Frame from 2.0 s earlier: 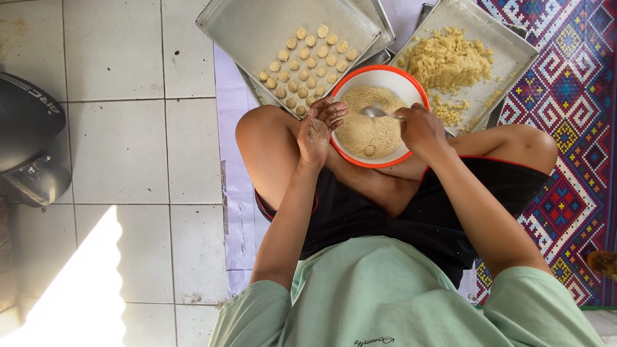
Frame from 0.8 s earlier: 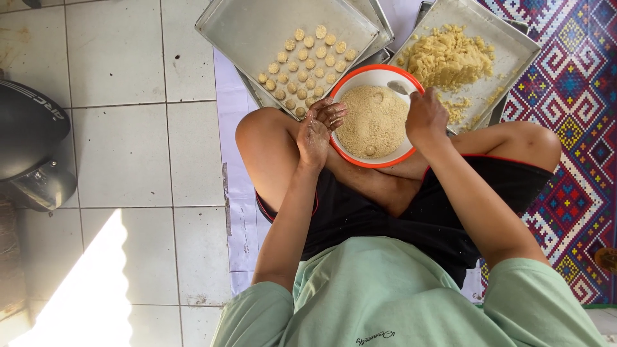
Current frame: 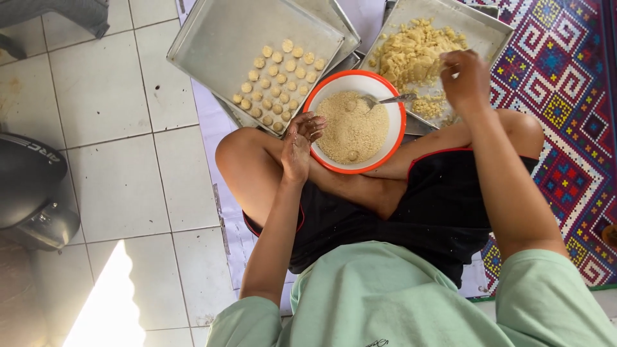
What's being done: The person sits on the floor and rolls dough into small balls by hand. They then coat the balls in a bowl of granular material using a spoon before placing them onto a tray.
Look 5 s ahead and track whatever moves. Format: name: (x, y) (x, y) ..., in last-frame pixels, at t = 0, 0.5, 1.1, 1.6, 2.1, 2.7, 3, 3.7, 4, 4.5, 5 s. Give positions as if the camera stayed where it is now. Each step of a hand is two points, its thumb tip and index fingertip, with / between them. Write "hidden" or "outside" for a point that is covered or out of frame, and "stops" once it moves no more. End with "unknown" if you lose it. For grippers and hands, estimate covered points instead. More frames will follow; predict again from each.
left hand: (293, 129)/(311, 117) (331, 104)/(333, 99) (329, 107)/(330, 101) (328, 111)/(329, 104) stops
right hand: (450, 69)/(441, 57) (461, 68)/(454, 55) (450, 69)/(448, 65) (447, 81)/(446, 77) (440, 89)/(437, 75) (435, 91)/(436, 93) (435, 87)/(435, 83) (433, 96)/(426, 90) (431, 98)/(431, 99) (441, 84)/(439, 79) (433, 95)/(428, 90)

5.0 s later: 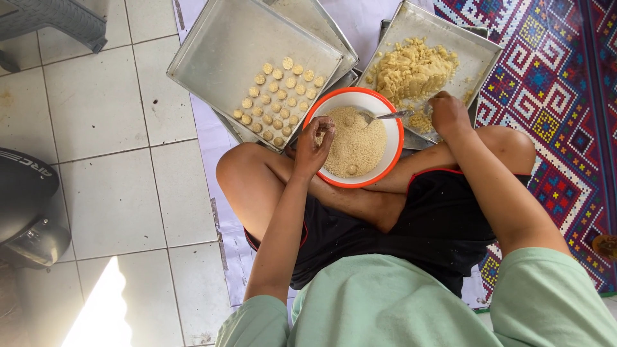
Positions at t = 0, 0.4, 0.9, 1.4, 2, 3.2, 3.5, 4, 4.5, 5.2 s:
small piece of yellow dough: hidden hidden hidden hidden hidden (437, 91) (397, 107) (339, 154) (336, 160) (333, 157)
left hand: (332, 129)/(332, 122) (331, 128)/(332, 122) (332, 129)/(333, 123) (333, 130)/(333, 124) (333, 131)/(333, 124) (329, 129)/(330, 123) (319, 112)/(335, 101) (315, 130)/(346, 117) (314, 133)/(339, 126) (305, 134)/(343, 116)
right hand: (434, 110)/(428, 105) (434, 113)/(433, 114) (427, 106)/(428, 100) (427, 111)/(427, 114) (425, 112)/(422, 102) (440, 89)/(436, 83) (406, 107)/(401, 96) (344, 161)/(340, 154) (350, 162)/(340, 154) (437, 92)/(437, 83)

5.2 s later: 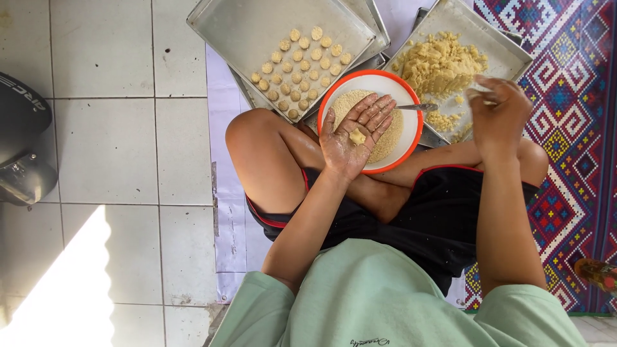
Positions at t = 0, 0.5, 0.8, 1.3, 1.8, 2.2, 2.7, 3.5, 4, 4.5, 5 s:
small piece of yellow dough: (357, 137) (358, 147) (358, 151) (354, 147) (351, 155) (348, 154) stops
left hand: (333, 108)/(375, 95) (334, 116)/(384, 100) (328, 121)/(377, 105) (320, 123)/(368, 106) (322, 125)/(371, 112) (320, 126)/(369, 108) (319, 122)/(374, 106) (318, 120)/(365, 104) (314, 119)/(358, 105) stops
right hand: (473, 88)/(475, 78) (373, 156)/(363, 155) (367, 159)/(358, 152) (363, 159)/(355, 150) (361, 165)/(354, 164) (347, 163)/(349, 155) (359, 164)/(351, 161) (356, 162)/(348, 159) (351, 165)/(345, 163) (349, 161)/(351, 154) (358, 163)/(348, 158)

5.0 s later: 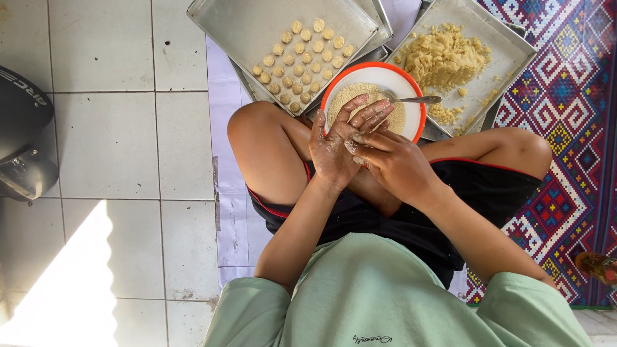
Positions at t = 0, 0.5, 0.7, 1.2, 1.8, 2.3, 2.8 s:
small piece of yellow dough: (351, 146) (346, 148) (348, 148) (351, 149) (356, 150) (353, 150) (370, 141)
left hand: (316, 113)/(361, 98) (312, 115)/(360, 96) (313, 117)/(360, 98) (317, 116)/(363, 96) (305, 113)/(352, 86) (317, 120)/(368, 98) (320, 124)/(367, 102)
right hand: (362, 157)/(352, 152) (354, 153)/(352, 145) (337, 173)/(335, 150) (335, 187)/(339, 141) (332, 212)/(334, 161) (325, 213)/(327, 160) (345, 195)/(348, 150)

